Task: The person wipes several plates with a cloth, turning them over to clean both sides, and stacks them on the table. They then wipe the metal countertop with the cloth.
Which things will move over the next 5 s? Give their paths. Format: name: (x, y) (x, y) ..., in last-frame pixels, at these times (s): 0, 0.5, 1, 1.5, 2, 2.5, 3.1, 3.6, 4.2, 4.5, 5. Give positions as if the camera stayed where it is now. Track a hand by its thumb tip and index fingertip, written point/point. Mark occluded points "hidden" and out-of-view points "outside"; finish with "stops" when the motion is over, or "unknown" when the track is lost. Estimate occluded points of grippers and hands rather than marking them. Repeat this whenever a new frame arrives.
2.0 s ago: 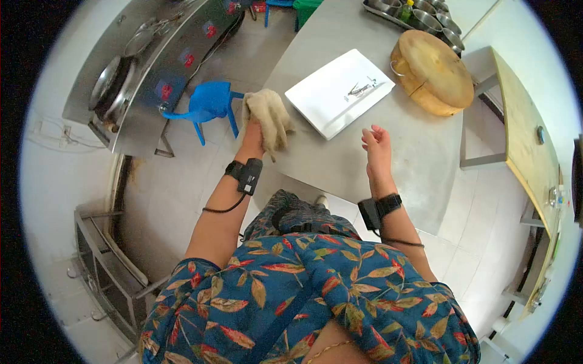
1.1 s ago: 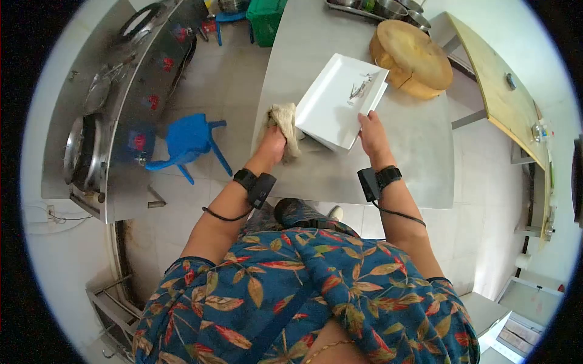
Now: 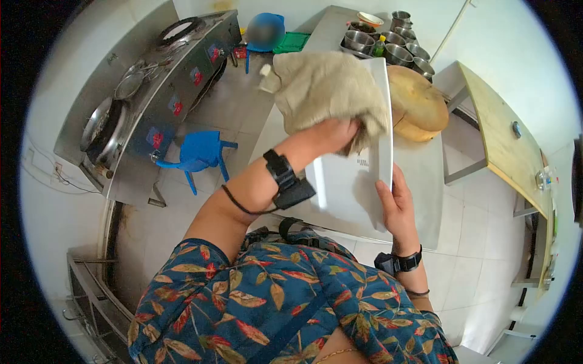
beige cloth: (326, 91) (378, 101) (348, 97) (346, 98) (368, 168) (381, 125) (412, 138) (388, 160) (387, 141) (380, 135) (390, 151)
white rectangular plate: (351, 155) (350, 165) (380, 156) (396, 152) (440, 134) (433, 149) (426, 147) (464, 147) (458, 132) (457, 143) (491, 158)
left hand: (359, 124)/(356, 121) (384, 95)/(370, 95) (351, 72)/(348, 66) (339, 56)/(347, 65) (380, 148)/(379, 142) (411, 159)/(418, 144) (436, 175)/(441, 169) (403, 195)/(412, 180) (398, 137)/(398, 141) (396, 137)/(396, 119) (392, 146)/(397, 125)
right hand: (380, 184)/(384, 161) (373, 188)/(374, 173) (398, 188)/(406, 171) (415, 189)/(424, 172) (453, 172)/(462, 159) (458, 176)/(455, 165) (462, 173)/(458, 159) (492, 178)/(487, 164) (475, 171)/(480, 166) (478, 177)/(484, 171) (504, 198)/(509, 191)

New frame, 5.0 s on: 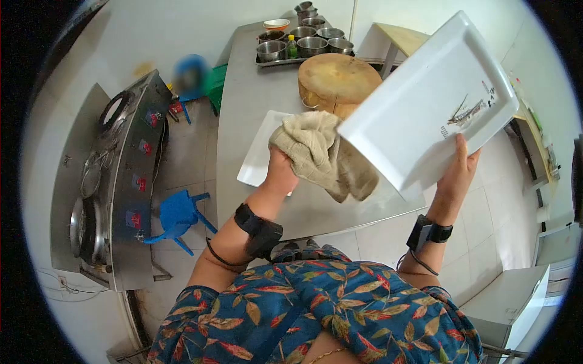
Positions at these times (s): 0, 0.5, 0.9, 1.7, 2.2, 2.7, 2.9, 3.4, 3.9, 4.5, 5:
beige cloth: (319, 153) (318, 147) (266, 127) (201, 174) (190, 167) (177, 173) (186, 175) (246, 122) (305, 124) (285, 134) (278, 129)
white rectangular plate: (430, 105) (378, 155) (378, 181) (360, 157) (349, 198) stops
white rectangular plate: (262, 153) (262, 153) (262, 153) (262, 153) (247, 147) (231, 157) (200, 159) (102, 202) (257, 177) (339, 92) (285, 125)
left hand: (318, 148)/(316, 125) (323, 128)/(329, 122) (246, 121)/(258, 101) (189, 198)/(194, 181) (175, 192)/(182, 178) (162, 193)/(169, 180) (171, 189)/(177, 173) (278, 151)/(280, 125) (334, 164)/(341, 136) (299, 125)/(293, 104) (291, 125)/(287, 106)
right hand: (460, 137)/(463, 126) (403, 174)/(408, 154) (399, 180)/(399, 176) (379, 155)/(384, 145) (292, 161)/(307, 157) (302, 155)/(311, 152) (298, 155)/(304, 148) (282, 172)/(285, 154) (354, 147)/(350, 131) (399, 126)/(398, 109) (379, 134)/(383, 113)

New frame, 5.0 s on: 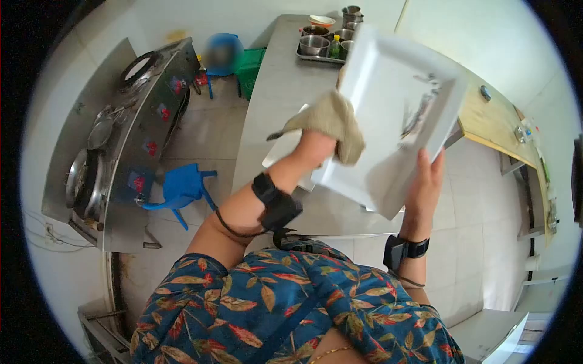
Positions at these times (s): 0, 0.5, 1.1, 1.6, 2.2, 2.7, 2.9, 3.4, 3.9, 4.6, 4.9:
beige cloth: (330, 123) (319, 144) (341, 154) (350, 161) (300, 128) (319, 117) (321, 113) (381, 190) (374, 154) (348, 167) (320, 157)
white rectangular plate: (392, 123) (403, 110) (424, 110) (437, 107) (397, 133) (411, 123) (416, 122) (432, 114) (446, 133) (409, 164) (387, 174)
left hand: (343, 122)/(342, 103) (316, 129)/(318, 121) (346, 140)/(348, 137) (360, 145)/(356, 138) (310, 109)/(306, 99) (313, 90)/(315, 87) (312, 87)/(318, 83) (403, 193)/(405, 178) (388, 153)/(391, 138) (341, 145)/(356, 139) (303, 146)/(312, 126)
right hand: (424, 151)/(429, 133) (439, 137)/(443, 125) (453, 151)/(463, 137) (451, 156)/(460, 144) (465, 161)/(465, 149) (479, 181)/(486, 171) (484, 186)/(492, 178) (471, 171)/(477, 165) (462, 169)/(463, 160) (431, 185)/(427, 180) (409, 185)/(410, 184)

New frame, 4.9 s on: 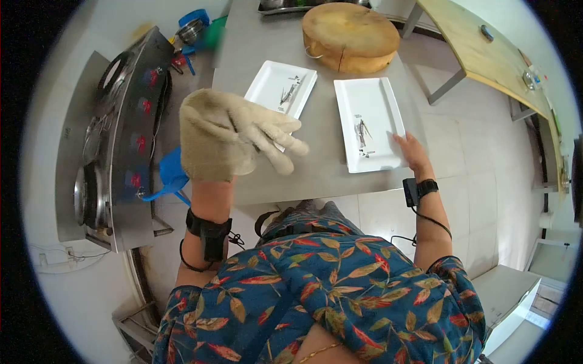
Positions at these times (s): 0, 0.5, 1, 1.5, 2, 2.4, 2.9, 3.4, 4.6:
beige cloth: (230, 132) (189, 154) (183, 147) (161, 152) (141, 167) (128, 178) (217, 129) (274, 117) (240, 120)
white rectangular plate: (281, 94) (281, 94) (281, 94) (281, 94) (212, 122) (198, 135) (83, 187) (89, 182) (203, 45)
left hand: (199, 128)/(215, 98) (150, 161)/(162, 126) (142, 148)/(151, 125) (124, 164)/(130, 136) (114, 171)/(118, 149) (121, 171)/(128, 154) (235, 139)/(233, 108) (297, 129)/(298, 87) (240, 114)/(242, 96)
right hand: (396, 136)/(399, 133) (392, 137)/(400, 127) (396, 139)/(402, 129) (373, 119)/(381, 112) (281, 118)/(299, 113) (281, 115)/(293, 108) (254, 130)/(260, 107) (319, 136)/(329, 101) (342, 62)/(364, 29)

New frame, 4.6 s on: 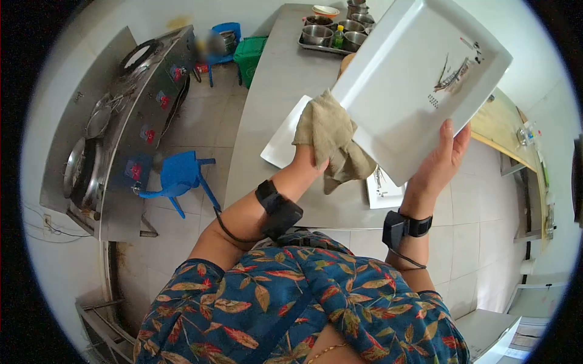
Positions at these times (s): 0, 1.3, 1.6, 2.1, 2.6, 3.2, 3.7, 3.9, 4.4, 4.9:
beige cloth: (331, 136) (356, 132) (364, 161) (309, 110) (325, 105) (364, 132) (352, 158) (390, 167) (395, 174) (325, 111)
white rectangular plate: (421, 86) (466, 110) (460, 107) (414, 117) (420, 122) (435, 132) (462, 130) (427, 117) (412, 122) (413, 156)
left hand: (334, 131)/(335, 117) (350, 117)/(361, 117) (350, 133)/(362, 126) (301, 93)/(306, 85) (323, 80)/(332, 73) (374, 125)/(377, 117) (372, 178)/(383, 160) (403, 207)/(419, 181) (405, 202)/(423, 175) (346, 95)/(344, 84)
right hand: (451, 123)/(458, 107) (469, 160)/(482, 155) (471, 156)/(474, 144) (468, 172)/(466, 160) (463, 185)/(465, 173) (427, 188)/(436, 170) (469, 180)/(455, 165) (454, 175)/(437, 161) (449, 171)/(437, 161) (451, 197)/(448, 188)

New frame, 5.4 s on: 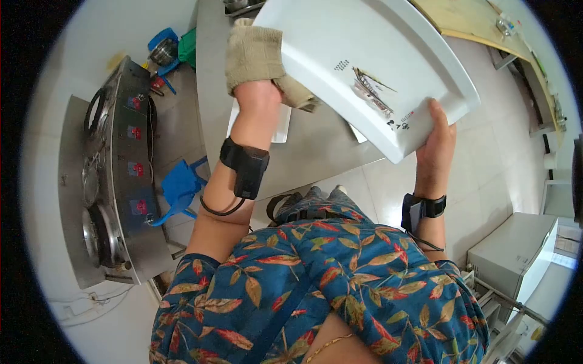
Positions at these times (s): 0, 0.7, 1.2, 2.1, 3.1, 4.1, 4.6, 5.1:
beige cloth: (260, 62) (295, 61) (347, 99) (283, 112) (246, 136) (163, 164) (167, 157) (218, 96)
white rectangular plate: (372, 68) (393, 59) (390, 43) (369, 96) (360, 92) stops
white rectangular plate: (281, 123) (281, 123) (281, 123) (281, 123) (281, 123) (231, 112) (217, 122) (126, 169)
left hand: (242, 41)/(249, 30) (274, 39)/(285, 31) (344, 79)/(353, 76) (278, 90)/(286, 82) (225, 124)/(236, 111) (140, 166)/(147, 149) (153, 154)/(159, 139) (255, 95)/(243, 59)
right hand: (438, 102)/(432, 93) (459, 102)/(456, 94) (448, 85)/(447, 78) (403, 113)/(399, 112) (383, 120)/(394, 114) (286, 117)/(299, 107) (286, 111)/(292, 97) (280, 125)/(277, 97)

